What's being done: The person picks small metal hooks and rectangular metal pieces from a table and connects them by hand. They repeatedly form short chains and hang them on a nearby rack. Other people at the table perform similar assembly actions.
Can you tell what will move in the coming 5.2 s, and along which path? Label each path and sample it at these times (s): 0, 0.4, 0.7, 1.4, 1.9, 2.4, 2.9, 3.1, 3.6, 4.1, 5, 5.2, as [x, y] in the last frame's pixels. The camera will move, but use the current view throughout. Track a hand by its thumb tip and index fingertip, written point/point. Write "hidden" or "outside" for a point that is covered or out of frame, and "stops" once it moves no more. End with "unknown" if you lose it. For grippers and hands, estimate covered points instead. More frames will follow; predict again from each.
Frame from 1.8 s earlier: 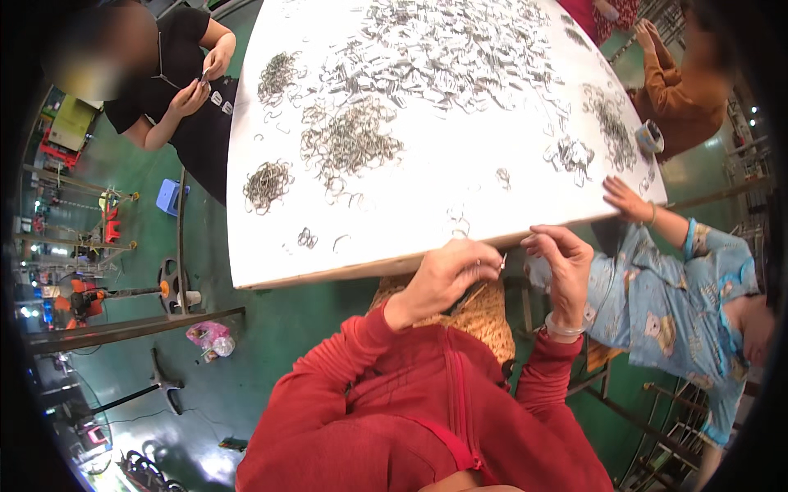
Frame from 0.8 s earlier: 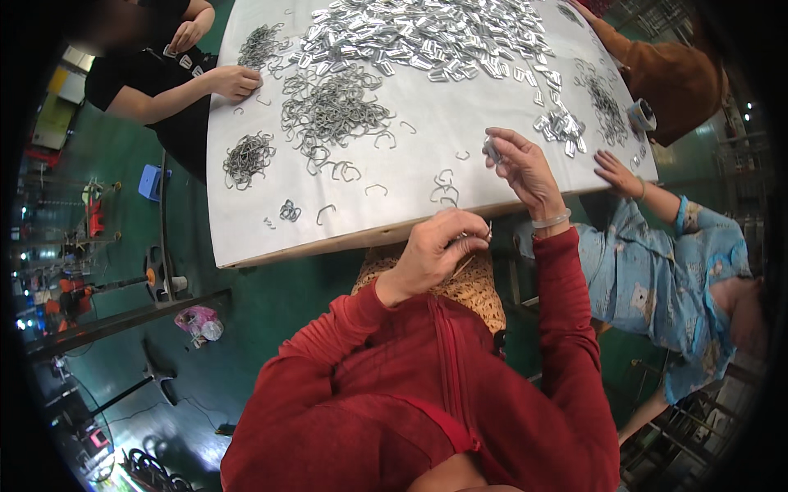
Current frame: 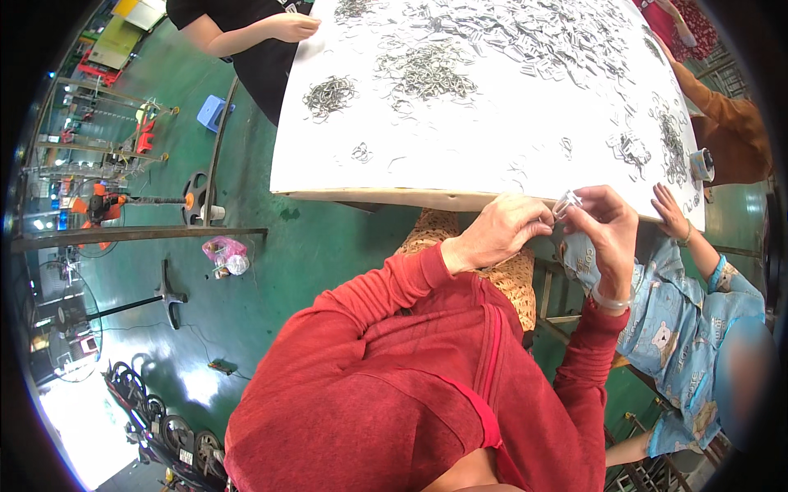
chain of metal pieces and hooks: [558, 216] [532, 227] [533, 226] [550, 215] [550, 231] [535, 229] [530, 219] [546, 216] [557, 249] [530, 212] [558, 205] [554, 200]
rectangular metal piece: [566, 204] [560, 216] [559, 213] [595, 212] [590, 225] [573, 222] [567, 209] hidden hidden hidden hidden hidden
rectangular metal piece: hidden hidden hidden hidden hidden hidden hidden hidden [536, 73] [561, 141] [585, 188] [585, 182]
left hand: [545, 234]/[546, 223] [445, 140]/[447, 133] [403, 106]/[400, 103] [416, 67]/[413, 62] [422, 79]/[419, 76] [476, 102]/[477, 104] [559, 216]/[559, 210] [554, 222]/[559, 213] [548, 237]/[551, 227] [544, 200]/[548, 194] [430, 109]/[438, 103] [403, 99]/[403, 95]
right hand: [570, 210]/[572, 190] [565, 224]/[566, 208] [565, 221]/[565, 208] [602, 218]/[603, 201] [596, 231]/[598, 217] [583, 228]/[581, 212] [572, 221]/[571, 208] [565, 225]/[565, 212] [532, 62]/[534, 71] [562, 144]/[567, 125] [591, 195]/[596, 175] [597, 188]/[596, 169]

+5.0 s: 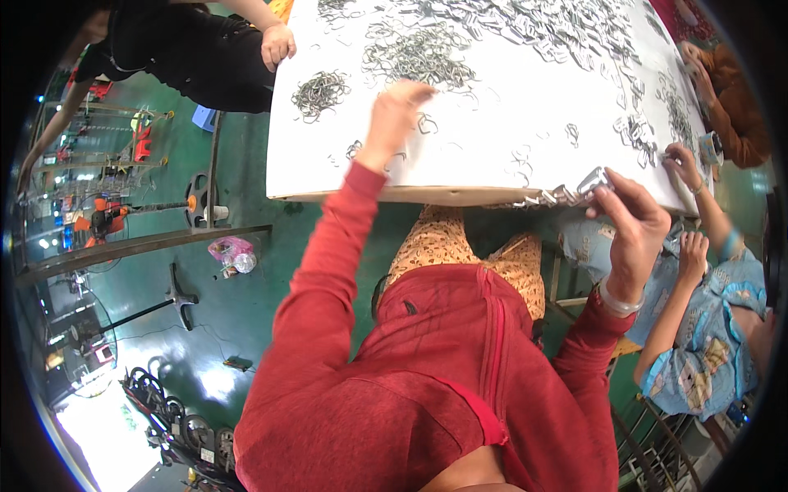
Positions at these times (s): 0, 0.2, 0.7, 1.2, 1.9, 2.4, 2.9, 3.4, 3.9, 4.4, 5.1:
chain of metal pieces and hooks: [564, 194] [559, 189] [564, 182] [572, 198] [642, 475] outside outside outside outside hidden hidden
rectangular metal piece: [592, 183] [592, 177] [610, 186] hidden hidden hidden hidden hidden hidden hidden hidden
left hand: [424, 100]/[432, 92] [396, 90]/[395, 85] [525, 111]/[528, 106] [652, 205]/[658, 196] [624, 258]/[622, 258] [562, 182]/[570, 182] [562, 179]/[571, 179] [562, 177]/[570, 177] [572, 190]/[577, 189] [448, 293]/[460, 274] [428, 88]/[433, 63]
right hand: [598, 191]/[604, 169] [605, 183]/[603, 162] [625, 193]/[620, 175] [652, 226]/[658, 207] unknown

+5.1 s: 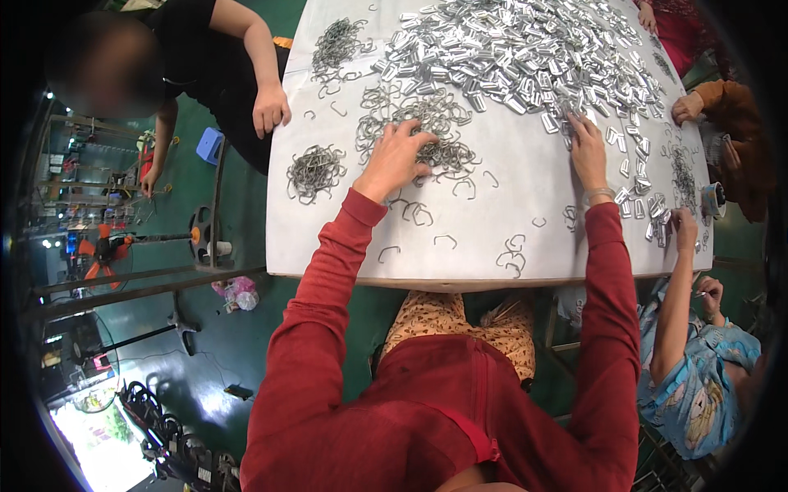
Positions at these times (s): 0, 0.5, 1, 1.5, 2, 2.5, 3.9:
chain of metal pieces and hooks: hidden hidden hidden hidden [518, 239] [513, 260] [538, 234]
left hand: [427, 165]/[433, 137] [456, 136]/[457, 130] [409, 133]/[413, 129] [454, 225]/[456, 220] [504, 238]/[508, 231] [506, 254]/[510, 252] [491, 224]/[487, 211]
right hand: [571, 135]/[567, 114] [556, 173]/[545, 157] [552, 177]/[543, 163] [497, 174]/[496, 164] [527, 241]/[525, 227] [546, 230]/[544, 206] [552, 238]/[560, 220]

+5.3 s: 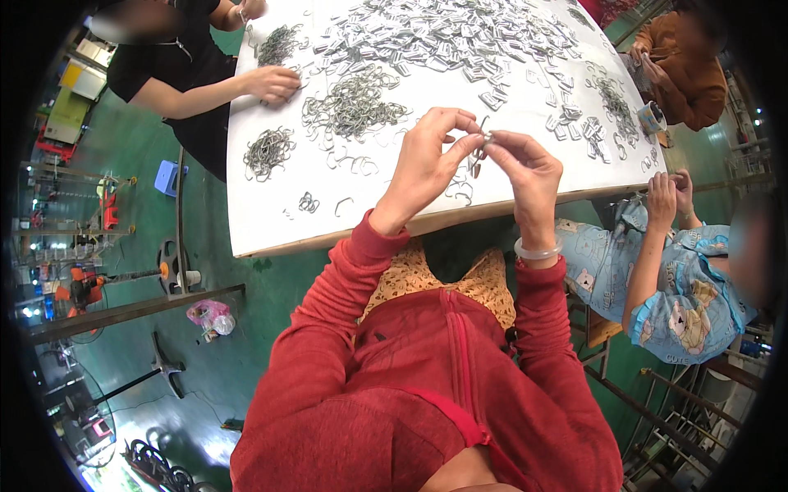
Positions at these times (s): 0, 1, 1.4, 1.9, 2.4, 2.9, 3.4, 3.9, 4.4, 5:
chain of metal pieces and hooks: [478, 156] [485, 200] [512, 184] [520, 215] [543, 219] [522, 240] [509, 237] [507, 234] [499, 210] [497, 219]
rectangular metal piece: hidden [480, 119] [514, 176] [542, 207] [559, 216] [530, 234] hidden hidden hidden hidden
rectangular metal piece: hidden hidden hidden hidden hidden hidden hidden [491, 101] [507, 180] [523, 209]
left hand: [478, 138]/[476, 131] [486, 192]/[486, 186] [501, 203]/[500, 195] [374, 127]/[371, 122] [395, 120]/[395, 116] [493, 191]/[490, 193] [514, 227]/[513, 222] [500, 240]/[499, 233] [497, 218]/[496, 211] [476, 203]/[473, 181]
right hand: [488, 149]/[490, 134] [487, 115]/[481, 105] [523, 182]/[529, 163] [551, 216]/[557, 201] [567, 228]/[575, 213] [540, 239]/[544, 226] [524, 231]/[524, 218] [486, 100]/[499, 101] [512, 186]/[509, 162] [530, 211]/[533, 192]

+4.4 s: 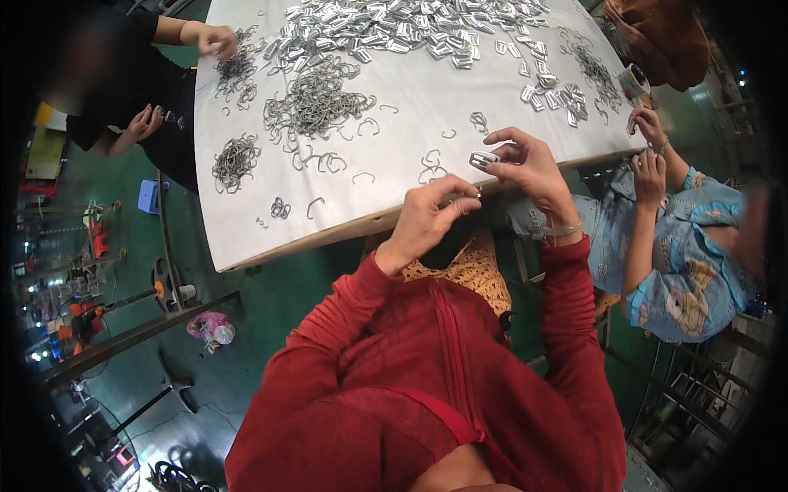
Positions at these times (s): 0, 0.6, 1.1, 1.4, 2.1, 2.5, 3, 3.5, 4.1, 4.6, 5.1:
chain of metal pieces and hooks: [477, 196] [475, 206] [491, 211] [496, 213] [501, 212] [494, 221] [487, 212] [489, 202] [481, 210] [482, 216] [501, 204]
rectangular metal piece: [484, 161] [501, 194] [505, 201] [509, 208] hidden hidden hidden hidden hidden hidden hidden
rectangular metal piece: hidden hidden hidden hidden hidden [460, 61] [478, 111] [503, 186] [505, 199] [495, 207] [502, 201]
left hand: [475, 204]/[474, 197] [451, 191]/[445, 167] [361, 111]/[356, 107] [376, 108]/[373, 108] [495, 210]/[496, 202] [482, 228]/[485, 221] [475, 215]/[479, 208] [483, 220]/[483, 207] [348, 111]/[342, 109] [446, 167]/[449, 162] [491, 213]/[489, 204]
right hand: [489, 167]/[485, 142] [509, 195]/[512, 174] [514, 203]/[507, 184] [517, 211]/[515, 178] [507, 213]/[504, 201] [479, 81]/[472, 63] [481, 110]/[475, 94] [510, 195]/[514, 179] [513, 209]/[520, 196] [507, 213]/[506, 201] [507, 213]/[509, 201]

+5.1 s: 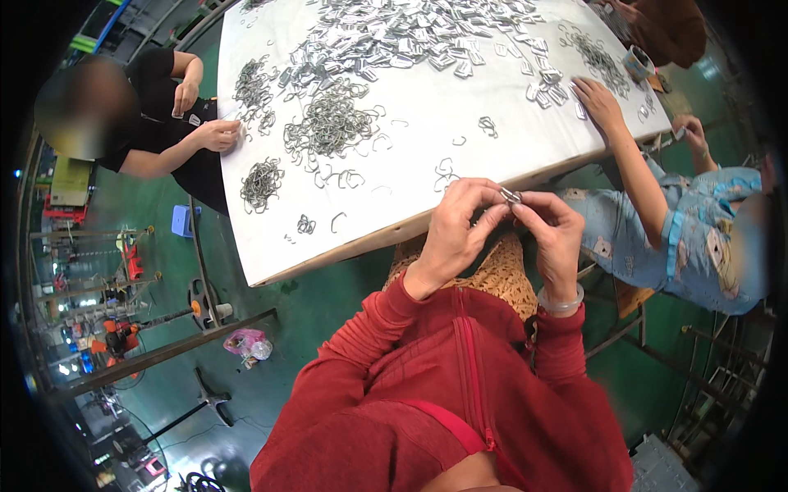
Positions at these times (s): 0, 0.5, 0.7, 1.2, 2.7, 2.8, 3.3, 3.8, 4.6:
chain of metal pieces and hooks: [510, 199] [507, 204] [502, 206] [493, 210] [484, 209] [479, 209] [495, 202] [492, 212] [504, 188]
rectangular metal piece: hidden hidden [456, 64] [476, 88] [499, 194] [491, 194] hidden hidden hidden
rectangular metal piece: hidden hidden hidden hidden hidden hidden hidden [487, 80] [505, 176]
left hand: [501, 209]/[498, 200] [499, 209]/[499, 203] [496, 216]/[495, 208] [488, 215]/[486, 205] [428, 150]/[431, 150] [466, 182]/[467, 178] [484, 207]/[489, 203] [482, 220]/[482, 212] [495, 212]/[494, 202]
right hand: [517, 207]/[518, 196] [525, 166]/[517, 153] [479, 74]/[467, 66] [478, 89]/[477, 82] [509, 196]/[508, 185] [505, 196]/[504, 184] [519, 170]/[510, 161] [490, 82]/[484, 75] [512, 187]/[516, 165]

